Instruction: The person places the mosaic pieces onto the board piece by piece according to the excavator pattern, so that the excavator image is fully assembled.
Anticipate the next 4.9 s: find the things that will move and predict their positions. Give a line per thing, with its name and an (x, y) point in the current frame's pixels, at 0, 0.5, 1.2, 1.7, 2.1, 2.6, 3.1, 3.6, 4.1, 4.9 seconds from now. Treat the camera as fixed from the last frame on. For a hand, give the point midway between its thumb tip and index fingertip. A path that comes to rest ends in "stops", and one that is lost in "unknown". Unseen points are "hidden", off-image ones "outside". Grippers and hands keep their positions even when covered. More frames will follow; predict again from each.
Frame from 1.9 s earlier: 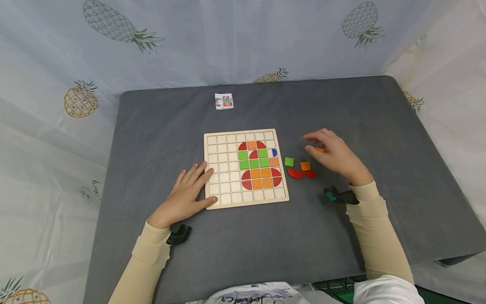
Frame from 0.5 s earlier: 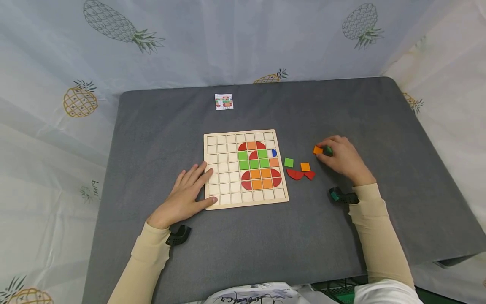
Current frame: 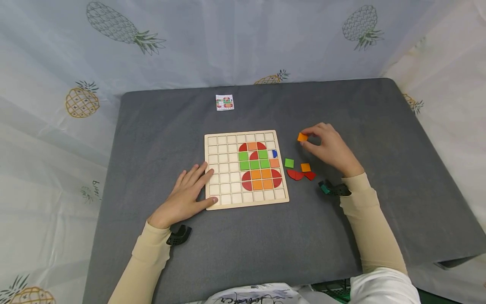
orange square tile: (302, 138) (269, 134) (238, 147) (234, 154) stops
right hand: (304, 140) (268, 135) (236, 150) (232, 156) (230, 158) (228, 158) (238, 153) (281, 142) (316, 139) (331, 152)

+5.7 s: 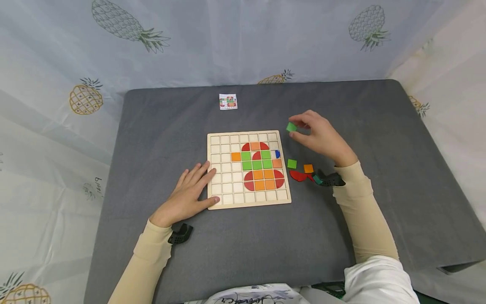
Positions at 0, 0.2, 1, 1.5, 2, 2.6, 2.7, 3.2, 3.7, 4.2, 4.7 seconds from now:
mint green square tile: (292, 127) (277, 130) (234, 139) (227, 152) (225, 156) stops
red quarter-circle tile: (294, 174) (294, 174) (294, 174) (294, 174) (294, 174) (294, 174) (294, 174) (294, 174) (294, 174) (293, 172) (291, 159)
lime green square tile: (292, 164) (292, 164) (292, 164) (292, 164) (292, 164) (292, 164) (292, 164) (292, 164) (292, 164) (292, 164) (287, 151)
right hand: (291, 128) (276, 132) (231, 141) (224, 153) (222, 157) (230, 153) (242, 149) (284, 157) (294, 173) (293, 175) (290, 162)

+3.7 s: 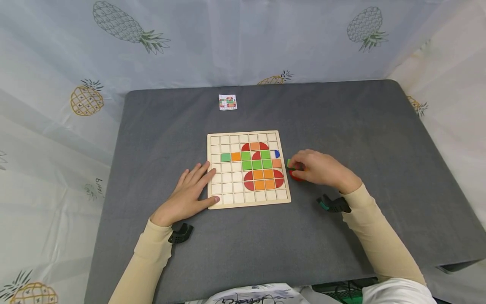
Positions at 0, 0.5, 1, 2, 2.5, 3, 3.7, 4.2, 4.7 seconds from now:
red quarter-circle tile: (293, 175) (293, 172) (291, 159) (265, 135) (230, 141) (214, 151) (214, 159) stops
lime green square tile: (289, 163) (289, 163) (286, 151) stops
right hand: (293, 173) (293, 174) (290, 162) (264, 137) (230, 141) (214, 150) (212, 157) (212, 158) (226, 149)

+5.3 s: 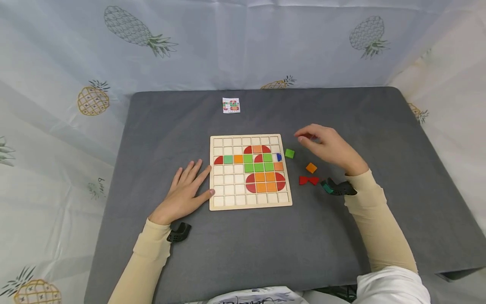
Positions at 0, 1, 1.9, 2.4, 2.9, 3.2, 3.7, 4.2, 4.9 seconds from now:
orange square tile: (311, 168) (311, 168) (299, 156) (282, 148) (300, 148) stops
lime green square tile: (289, 154) (289, 154) (289, 154) (289, 154) (289, 154) (289, 152) (277, 136) (238, 141) (220, 169)
right hand: (297, 139) (313, 163) (298, 158) (282, 149) (301, 149) (292, 152) (278, 139) (237, 144) (222, 173)

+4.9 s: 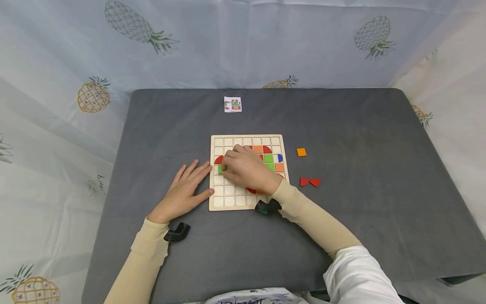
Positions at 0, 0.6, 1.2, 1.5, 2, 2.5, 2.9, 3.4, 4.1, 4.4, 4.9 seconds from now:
orange square tile: (301, 152) (301, 152) (301, 152) (301, 152) (301, 152) (301, 153) (298, 147) (289, 132) (244, 151) (230, 164) (220, 179)
right hand: (222, 173) (217, 173) (218, 172) (222, 168) (273, 138) (301, 145) (300, 148) (291, 132) (247, 152) (233, 164) (222, 178)

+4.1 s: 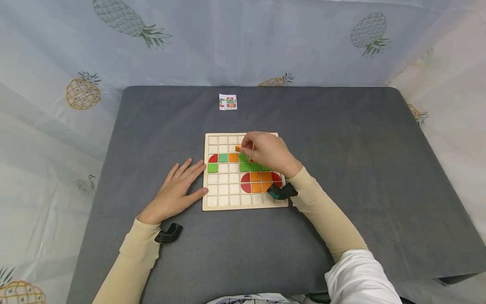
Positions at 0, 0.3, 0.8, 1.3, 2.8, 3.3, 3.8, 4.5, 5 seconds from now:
orange square tile: (238, 149) (224, 162) (213, 178) stops
red quarter-circle tile: (311, 181) (311, 181) (311, 181) (311, 181) (311, 181) (311, 181) (311, 183) (298, 167) (248, 167)
right hand: (242, 150) (227, 163) (216, 177) (214, 178) (293, 156) (314, 179) (313, 186) (297, 171) (248, 169)

